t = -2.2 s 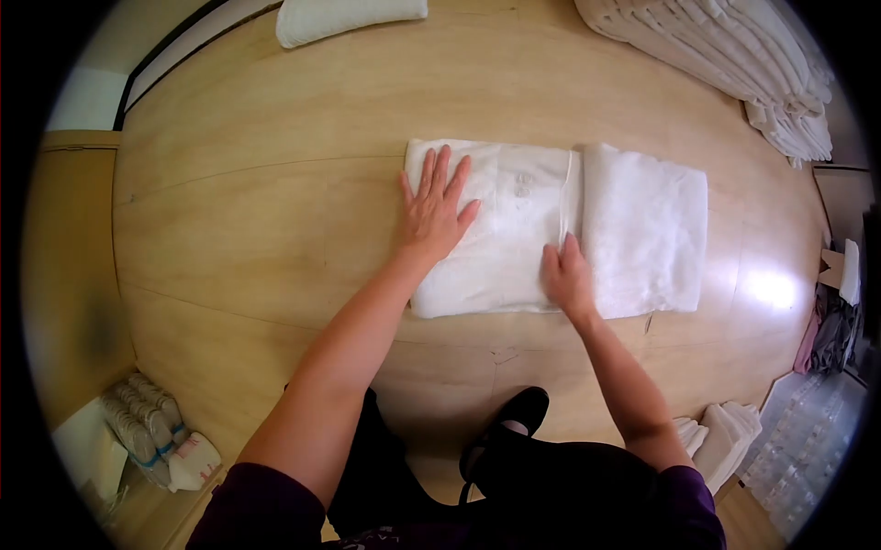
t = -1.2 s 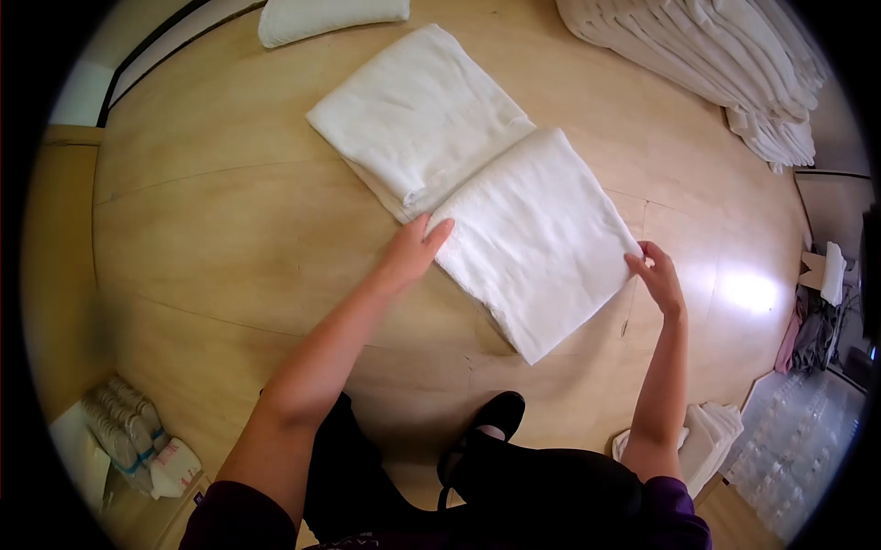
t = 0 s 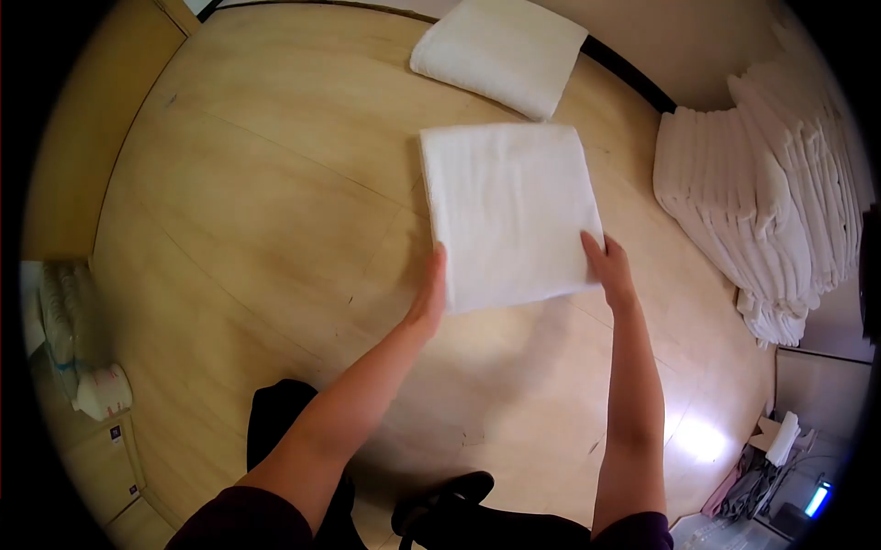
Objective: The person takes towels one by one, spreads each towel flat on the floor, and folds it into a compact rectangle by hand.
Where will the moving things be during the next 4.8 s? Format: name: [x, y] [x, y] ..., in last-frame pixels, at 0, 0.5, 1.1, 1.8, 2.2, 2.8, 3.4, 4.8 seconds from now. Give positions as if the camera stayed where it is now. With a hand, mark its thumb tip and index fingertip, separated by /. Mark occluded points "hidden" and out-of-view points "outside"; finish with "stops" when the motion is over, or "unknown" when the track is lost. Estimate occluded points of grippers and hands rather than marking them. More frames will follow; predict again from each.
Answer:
white towel: [512, 213] [516, 259] [497, 255] [334, 69] [326, 72] stops
left hand: [439, 247]/[449, 243] [516, 256]/[537, 218] [359, 229]/[347, 198] [354, 229]/[343, 196] [352, 226]/[327, 193] [443, 256]/[384, 201] [431, 258]/[382, 204] [595, 469]/[598, 424]
right hand: [585, 237]/[585, 239] [598, 273]/[638, 246] [564, 262]/[544, 262] [424, 108]/[427, 107] unknown

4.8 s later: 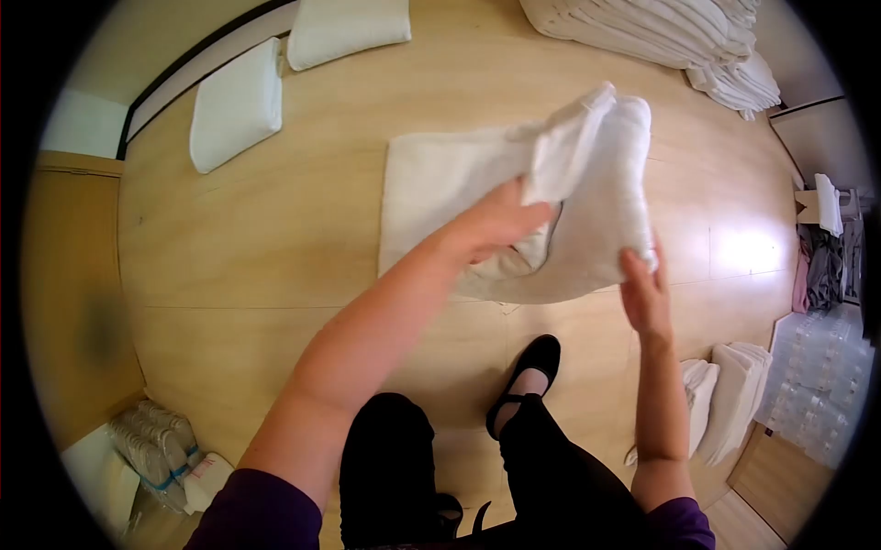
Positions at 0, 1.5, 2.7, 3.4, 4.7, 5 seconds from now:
white towel with LAVANDE lettering: [530, 199] [450, 248] [389, 286] [380, 264] [452, 210] [454, 204]
left hand: [567, 208]/[556, 182] [278, 253]/[261, 222] [238, 318]/[245, 321] [263, 391]/[275, 400] [187, 298]/[177, 285] [257, 299]/[242, 273]
right hand: [627, 252]/[632, 219] [600, 251]/[616, 218] [652, 265]/[645, 273] [629, 368]/[618, 373] [688, 205]/[689, 217] [601, 213]/[604, 189]

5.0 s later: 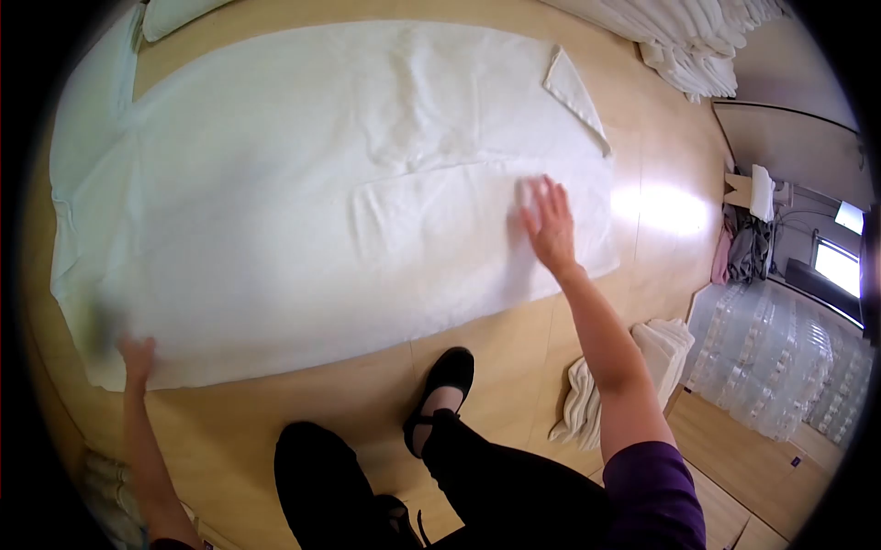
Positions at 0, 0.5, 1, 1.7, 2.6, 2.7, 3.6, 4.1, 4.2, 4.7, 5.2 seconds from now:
white towel with LAVANDE lettering: [337, 199] [361, 182] [394, 235] [383, 261] [390, 255] [373, 244] [281, 277] [248, 279] [285, 268] [347, 251] [374, 248]
left hand: [143, 340]/[121, 314] [213, 97]/[235, 47] [147, 289]/[138, 280] [226, 369]/[227, 352] [214, 246]/[192, 206] [249, 255]/[236, 222] [341, 322]/[329, 320] [203, 297]/[203, 294] [134, 287]/[133, 289] [145, 193]/[156, 174] [200, 324]/[202, 323]
right hand: [526, 212]/[533, 184] [536, 90]/[557, 77] [657, 205]/[662, 198] [606, 272]/[604, 265] [587, 268]/[600, 263] [590, 268]/[590, 272] [442, 231]/[451, 194] [552, 206]/[552, 195] [620, 191]/[635, 175] [507, 233]/[506, 217] [494, 288]/[489, 284]

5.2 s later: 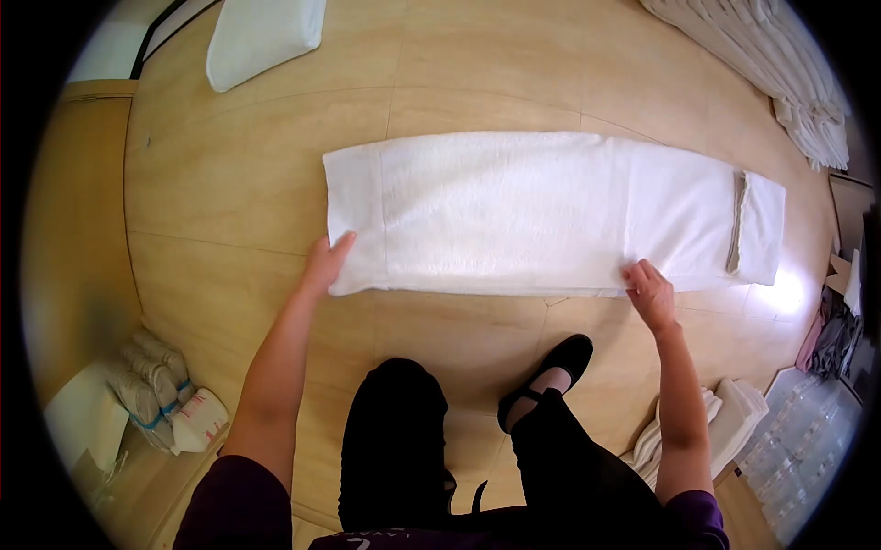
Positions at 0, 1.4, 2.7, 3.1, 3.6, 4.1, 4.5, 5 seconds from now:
white towel with LAVANDE lettering: [551, 213] [467, 218] [476, 223] [454, 223] [472, 226] [449, 229] [515, 223] [527, 224]
left hand: [352, 233]/[349, 236] [527, 219]/[519, 214] [579, 194]/[591, 160] [513, 325]/[527, 285] [532, 279]/[529, 226] [406, 214]/[396, 181] [327, 215]/[299, 206] [532, 215]/[532, 200]
right hand: [635, 284]/[634, 277] [584, 224]/[594, 189] [506, 321]/[490, 290] [652, 246]/[652, 236] [637, 347]/[670, 280] [638, 225]/[639, 220] [569, 235]/[572, 204] [513, 334]/[505, 323]

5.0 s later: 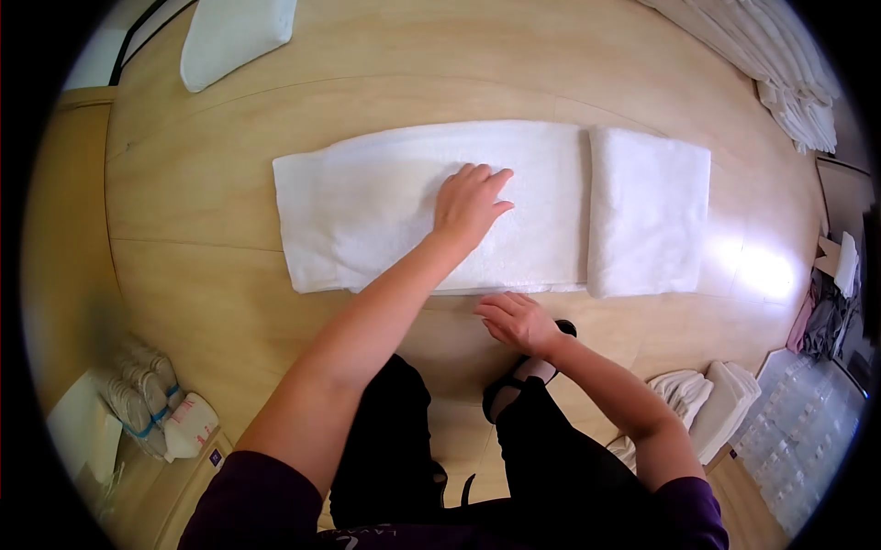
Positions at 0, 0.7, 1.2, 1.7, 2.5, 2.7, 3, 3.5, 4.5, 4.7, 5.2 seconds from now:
white towel with LAVANDE lettering: [502, 209] [471, 207] [471, 207] [471, 207] [569, 205] [570, 212] [569, 210] [519, 149] [518, 158] [507, 94] [477, 94]
left hand: [505, 198]/[505, 183] [205, 315]/[196, 312] [230, 283]/[231, 278] [229, 375]/[215, 371] [507, 239]/[518, 205] [510, 174]/[501, 135] [500, 179]/[487, 133] [403, 138]/[410, 112] [414, 113]/[437, 113] [395, 122]/[421, 106] [404, 144]/[392, 140]
right hand: [491, 321]/[482, 310] [536, 284]/[522, 268] [528, 268]/[515, 250] [539, 272]/[523, 251] [566, 240]/[546, 232] [557, 238]/[556, 236] [553, 212]/[565, 172] [665, 183]/[681, 162] [641, 266]/[638, 251] [642, 116]/[656, 54] [570, 100]/[561, 108]

